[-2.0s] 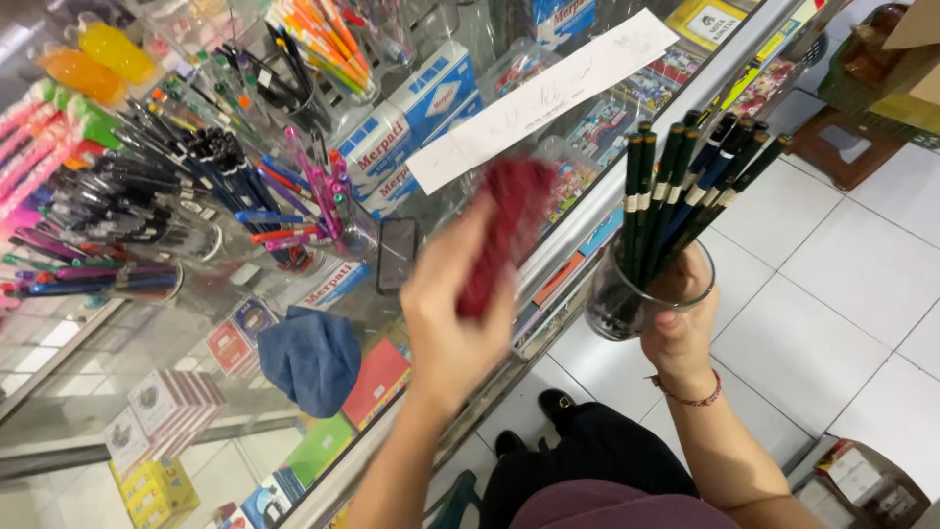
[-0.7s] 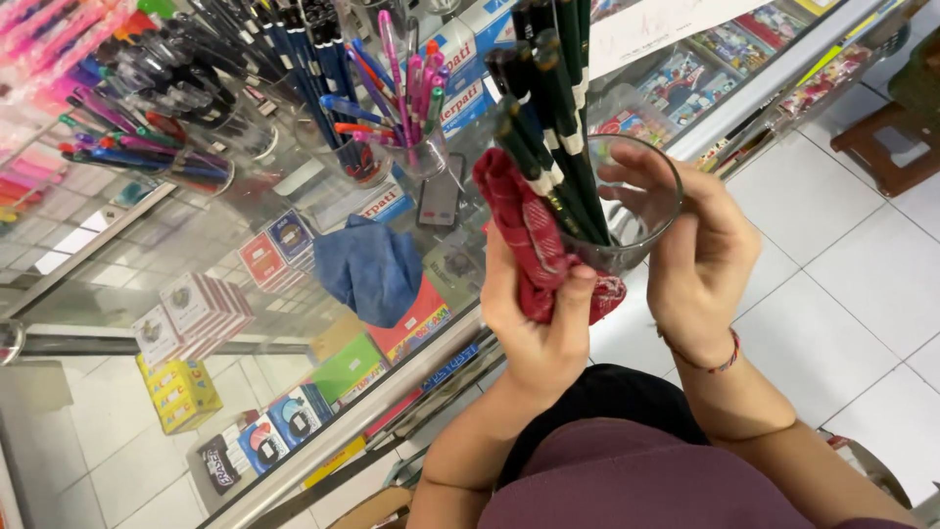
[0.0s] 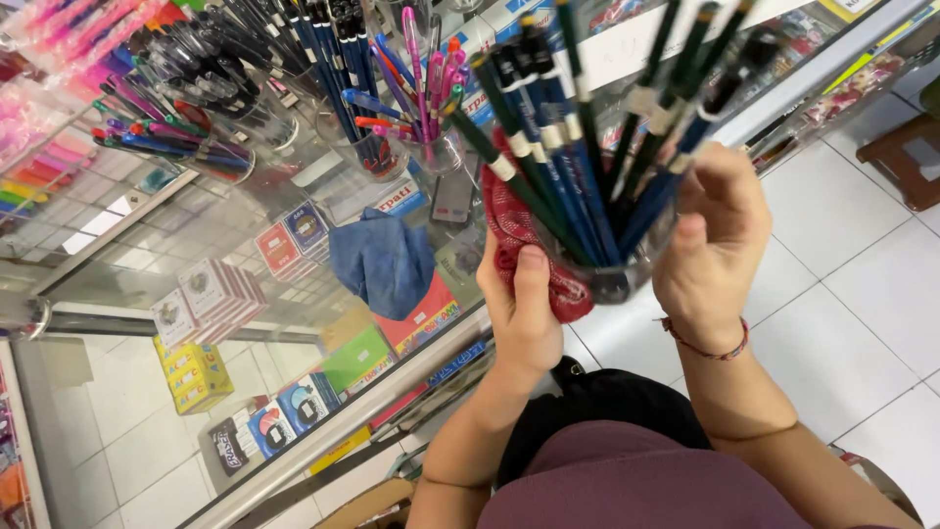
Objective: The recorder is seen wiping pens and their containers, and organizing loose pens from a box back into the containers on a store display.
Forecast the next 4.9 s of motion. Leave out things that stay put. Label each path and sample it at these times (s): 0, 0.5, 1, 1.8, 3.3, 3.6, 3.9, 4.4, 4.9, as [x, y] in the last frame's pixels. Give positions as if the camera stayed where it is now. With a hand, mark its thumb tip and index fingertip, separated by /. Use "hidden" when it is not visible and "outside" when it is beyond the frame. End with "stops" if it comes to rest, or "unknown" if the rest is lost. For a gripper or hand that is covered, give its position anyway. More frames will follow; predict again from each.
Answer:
red checked cloth: [521, 228] [556, 175] [604, 210] [492, 195] stops
glass of green and blue pencils: [609, 213] [644, 182] [691, 146] [556, 205] [42, 241] [44, 245] [71, 235] [8, 280] [8, 280]
left hand: [533, 255]/[515, 211] [567, 216]/[563, 176] [599, 195]/[591, 169] [571, 265]/[497, 185] [70, 292]/[23, 291] [76, 294]/[23, 294] [84, 290]/[42, 288] [34, 311]/outside [52, 329]/outside
right hand: [690, 223]/[680, 162] [630, 251]/[640, 158] [640, 191]/[709, 92] [577, 230]/[542, 186] [86, 269]/[66, 225] [86, 273]/[74, 236] [103, 268]/[95, 224] [157, 336]/[123, 274] [460, 234]/[474, 170]

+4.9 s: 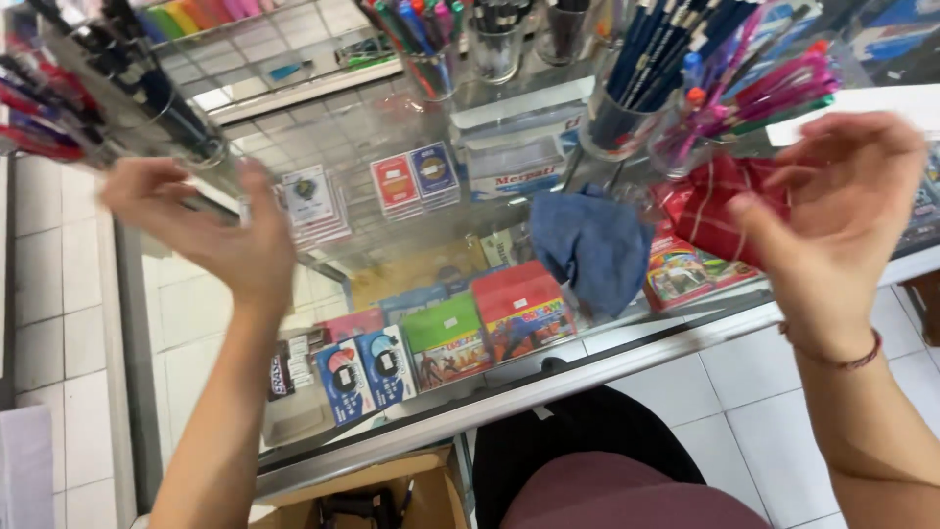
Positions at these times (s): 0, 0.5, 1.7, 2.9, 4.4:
blue cloth: [592, 247] [592, 247] [592, 247] outside [917, 410]
glass of dark blue pencils: [624, 100] [658, 84] [907, 285] outside [829, 295]
left hand: [247, 185]/[179, 171] [683, 130]/[638, 20] [933, 395]/[875, 216] outside outside
right hand: [731, 228]/[805, 169] [736, 168]/[871, 63] outside/[871, 225] outside/[916, 277] [873, 360]/[788, 260]

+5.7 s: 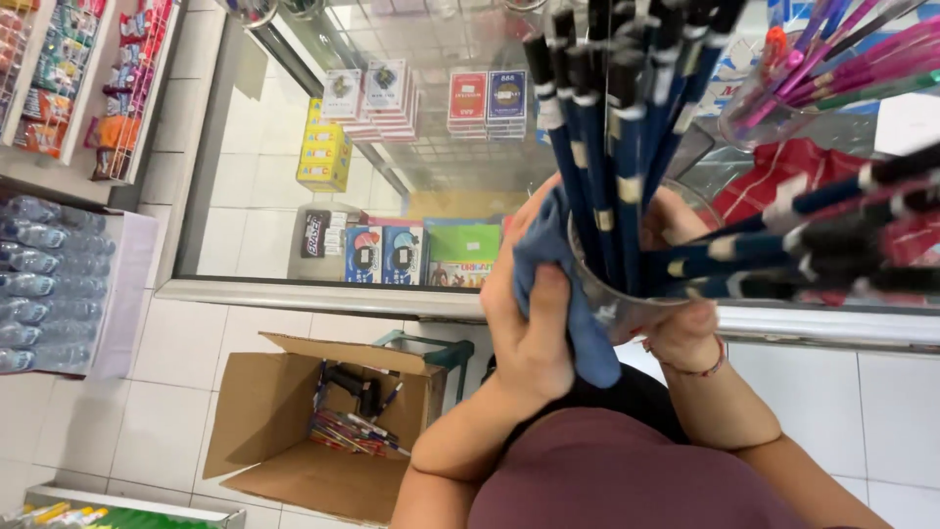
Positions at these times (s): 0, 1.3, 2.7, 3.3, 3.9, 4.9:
red checked cloth: [786, 179] [786, 179] [786, 265] [726, 353] [653, 266] [610, 253]
blue cloth: [566, 287] [588, 238] [523, 186] stops
glass of dark blue pencils: [646, 242] [672, 256] outside [844, 301] [778, 230] [714, 223]
left hand: [548, 263]/[552, 192] [581, 204]/[626, 202] [773, 354]/[803, 244] [775, 386]/[790, 378] [721, 320]/[682, 194] [690, 295]/[627, 203]
right hand: [691, 312]/[634, 176] [706, 287]/[775, 213] outside [856, 330]/[863, 219] [863, 325]/[894, 217] [772, 226]/[775, 165]

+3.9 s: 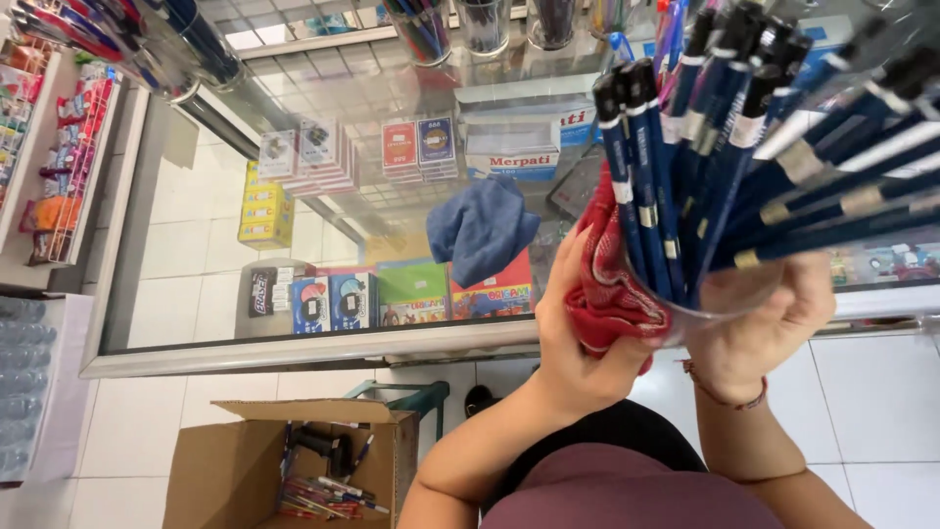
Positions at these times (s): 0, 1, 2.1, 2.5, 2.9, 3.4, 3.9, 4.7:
red checked cloth: [605, 287] [566, 286] [569, 274] [578, 215] [614, 283] [613, 195] [649, 224] [649, 224]
glass of dark blue pencils: [698, 242] [640, 243] [629, 218] [664, 241] [711, 217] [777, 229] [516, 228] [311, 73]
left hand: [658, 333]/[606, 221] [627, 313]/[554, 235] [599, 291]/[550, 228] [539, 198]/[588, 178] [601, 235]/[628, 236] [643, 248]/[608, 186] [498, 301]/[460, 208] [196, 78]/[176, 45]
right hand: [781, 321]/[791, 219] [687, 241]/[682, 186] [614, 298]/[655, 181] [675, 311]/[712, 196] [660, 246]/[779, 178] [788, 274]/[799, 167] [549, 262]/[547, 170] [296, 106]/[310, 50]

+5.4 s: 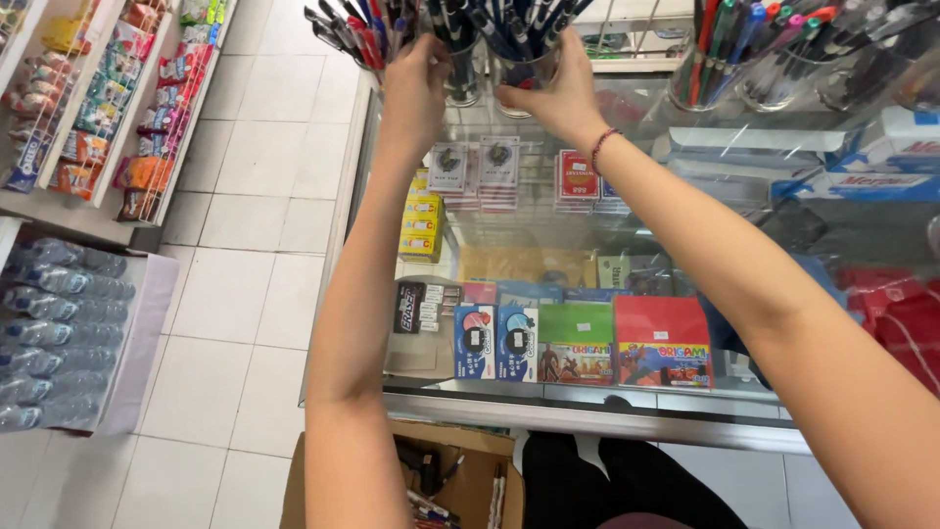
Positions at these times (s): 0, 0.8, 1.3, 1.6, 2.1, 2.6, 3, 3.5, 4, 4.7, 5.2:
red checked cloth: [896, 320] [896, 320] [896, 320] [896, 320] [896, 320] [896, 320] [896, 320] outside outside stops
blue cloth: [815, 279] [815, 279] [815, 279] [815, 279] [815, 279] [815, 279] [815, 279] [815, 279] [847, 318] outside outside
glass of dark blue pencils: [526, 56] [488, 52] stops
left hand: [442, 64]/[443, 54] [563, 167]/[567, 131] [929, 241]/outside outside outside outside outside outside [846, 348]/[845, 290] outside outside
right hand: [500, 89]/[532, 28] [616, 204]/[625, 134] outside outside outside outside outside outside outside outside outside

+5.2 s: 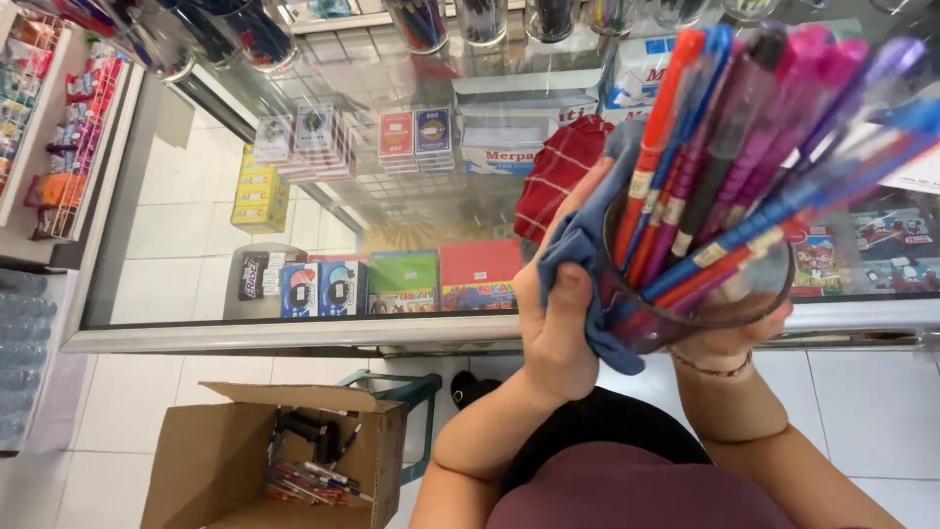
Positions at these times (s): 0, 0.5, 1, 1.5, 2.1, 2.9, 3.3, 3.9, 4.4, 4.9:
red checked cloth: [561, 173] [561, 173] [561, 173] [561, 173] [561, 173] [561, 173] [561, 173] [620, 163] [720, 227] [717, 257]
blue cloth: [590, 264] [628, 265] [602, 302] [592, 235] [581, 230] [590, 207] [429, 199] [455, 166] stops
glass of pink and multicolored pens: [698, 257] [703, 227] [632, 222] [673, 223] [654, 192] [682, 224] [786, 235] [809, 243] [725, 242] [719, 258]
left hand: [567, 263]/[603, 180] [663, 314]/[602, 221] [563, 256]/[582, 226] [595, 222]/[598, 164] [601, 227]/[558, 165] [596, 191]/[626, 210] [475, 217]/[417, 169] [595, 224]/[597, 176] [758, 327]/[663, 181] [660, 286]/[646, 215]
right hand: [802, 294]/[705, 173] [789, 276]/[719, 142] [725, 254]/[706, 180] [713, 283]/[684, 164] [668, 229]/[690, 132] [630, 238]/[650, 191] [747, 256]/[846, 175] [847, 290]/[815, 193] [681, 284]/[697, 225] [718, 310]/[703, 238]

